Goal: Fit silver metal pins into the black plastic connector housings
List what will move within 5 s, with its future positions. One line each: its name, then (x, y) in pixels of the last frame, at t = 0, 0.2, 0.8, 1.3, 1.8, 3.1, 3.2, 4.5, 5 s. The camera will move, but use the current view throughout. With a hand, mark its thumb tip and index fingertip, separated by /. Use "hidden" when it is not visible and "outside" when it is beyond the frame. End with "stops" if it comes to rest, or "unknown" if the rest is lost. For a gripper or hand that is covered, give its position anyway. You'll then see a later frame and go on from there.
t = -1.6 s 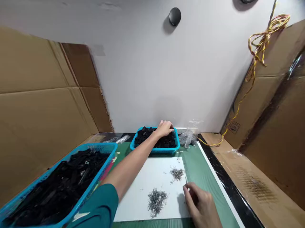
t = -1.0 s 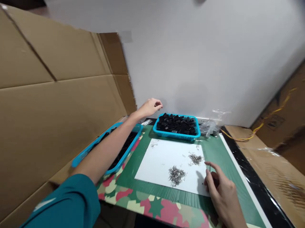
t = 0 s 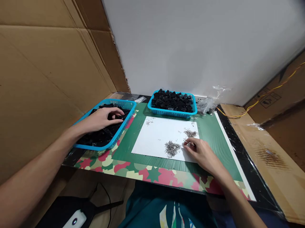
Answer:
black plastic connector housing: hidden hidden (147, 111) (170, 126) (172, 130) (170, 123) (170, 123) (173, 125) (173, 125)
left hand: (125, 119)/(124, 116) (122, 114)/(122, 113) (154, 110)/(155, 104) (178, 127)/(177, 131) (181, 131)/(178, 135) (173, 132)/(176, 123) (173, 129)/(176, 124) (178, 128)/(176, 133) (177, 128)/(177, 130)
right hand: (186, 145)/(184, 147) (186, 146)/(183, 148) (189, 141)/(189, 146) (183, 131)/(185, 134) (181, 128)/(183, 131) (178, 132)/(181, 135) (178, 133)/(181, 136) (178, 131)/(180, 132) (176, 132)/(179, 134)

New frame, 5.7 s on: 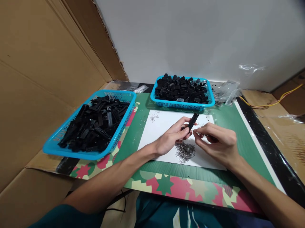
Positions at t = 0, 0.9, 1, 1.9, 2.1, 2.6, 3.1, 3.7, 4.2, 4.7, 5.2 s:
black plastic connector housing: (192, 122) (193, 125) (193, 125) (196, 126) (196, 126) (196, 127) (194, 126) (196, 130) (197, 128) (193, 129) (189, 129)
left hand: (193, 127)/(198, 126) (193, 126)/(198, 126) (193, 127)/(198, 126) (191, 129)/(198, 124) (192, 129)/(198, 125) (192, 129)/(197, 128) (193, 127)/(196, 128) (189, 122)/(197, 130) (191, 133)/(191, 129) (187, 133)/(191, 129) (187, 132)/(191, 132)
right hand: (198, 134)/(193, 136) (196, 138)/(194, 141) (195, 139)/(194, 142) (196, 137)/(194, 139) (197, 138)/(194, 139) (194, 139)/(193, 140) (193, 136)/(192, 136) (199, 133)/(193, 134) (198, 131)/(195, 132) (201, 123)/(195, 125) (192, 120)/(195, 124)

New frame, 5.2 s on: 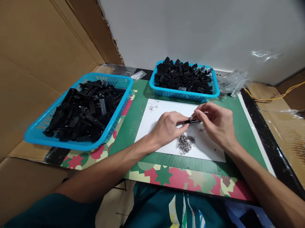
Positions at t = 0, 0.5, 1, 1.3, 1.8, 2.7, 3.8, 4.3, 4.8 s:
black plastic connector housing: (190, 121) (187, 122) (189, 121) (187, 109) (175, 105) (183, 104) (188, 107) (187, 106) (187, 105)
thin metal rod tool: (204, 113) (202, 110) (201, 111) (205, 104) (188, 130) (198, 132) (198, 127) (192, 126) (204, 122)
left hand: (187, 124)/(191, 124) (188, 124)/(191, 125) (187, 124)/(192, 122) (185, 112)/(182, 110) (180, 108)/(179, 106) (184, 110)/(187, 113) (188, 116)/(191, 118) (187, 115)/(190, 117) (186, 114)/(188, 116)
right hand: (195, 111)/(196, 116) (195, 115)/(193, 117) (195, 116)/(192, 119) (208, 111)/(202, 113) (191, 130)/(188, 131) (196, 134)/(195, 137) (198, 127)/(194, 130) (192, 127)/(192, 131) (202, 124)/(202, 125)

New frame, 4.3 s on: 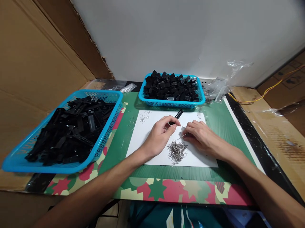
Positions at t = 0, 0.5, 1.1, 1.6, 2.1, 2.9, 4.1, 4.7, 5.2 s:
black plastic connector housing: (177, 117) (176, 115) (177, 116) (183, 119) (185, 125) (186, 134) (185, 132) (185, 132) (183, 124)
thin metal rod tool: (184, 135) (195, 130) (194, 128) (198, 125) (208, 119) (196, 128) hidden hidden hidden
left hand: (177, 125)/(180, 127) (176, 124)/(179, 126) (177, 124)/(180, 127) (187, 132)/(187, 130) (185, 132)/(186, 121) (187, 140)/(190, 136) (182, 135)/(187, 132) (181, 135)/(189, 132) (183, 128)/(187, 121)
right hand: (184, 136)/(185, 139) (193, 132)/(194, 133) (193, 134)/(193, 137) (190, 131)/(191, 132) (198, 126)/(202, 127) (192, 131)/(194, 135) (194, 119)/(199, 120) (192, 122)/(197, 125) (204, 112)/(204, 112)

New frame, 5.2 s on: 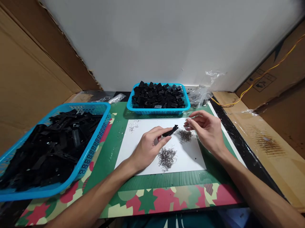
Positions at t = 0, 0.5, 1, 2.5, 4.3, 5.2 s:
black plastic connector housing: (171, 132) (170, 128) (174, 126) (184, 97) hidden hidden
black plastic connector housing: hidden hidden hidden hidden (107, 111) (155, 125)
left hand: (171, 136)/(174, 128) (169, 135)/(167, 130) (170, 136)/(174, 127) (167, 136)/(172, 138) (111, 107)/(109, 104) (166, 129)/(161, 117)
right hand: (188, 120)/(189, 119) (172, 140)/(167, 137) (174, 133)/(171, 133) (186, 98)/(185, 100) (188, 135)/(187, 138) (179, 140)/(178, 142)

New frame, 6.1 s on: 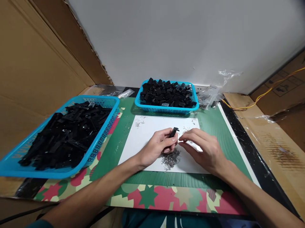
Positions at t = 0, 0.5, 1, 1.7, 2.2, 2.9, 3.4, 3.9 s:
black plastic connector housing: (173, 132) (170, 133) (176, 132) (177, 136) (180, 137) (186, 142) (189, 137) (195, 147)
left hand: (181, 137)/(177, 143) (173, 129)/(182, 135) (177, 143)/(186, 128) (178, 143)/(186, 129) (179, 146)/(190, 137) (178, 148)/(192, 141) (188, 145)/(189, 137) (191, 153)/(192, 147)
right hand: (184, 141)/(181, 143) (186, 142)/(183, 145) (183, 141)/(180, 144) (182, 144)/(179, 146) (184, 145)/(181, 143) (195, 145)/(184, 149) (195, 138)/(191, 139) (213, 136)/(201, 131)

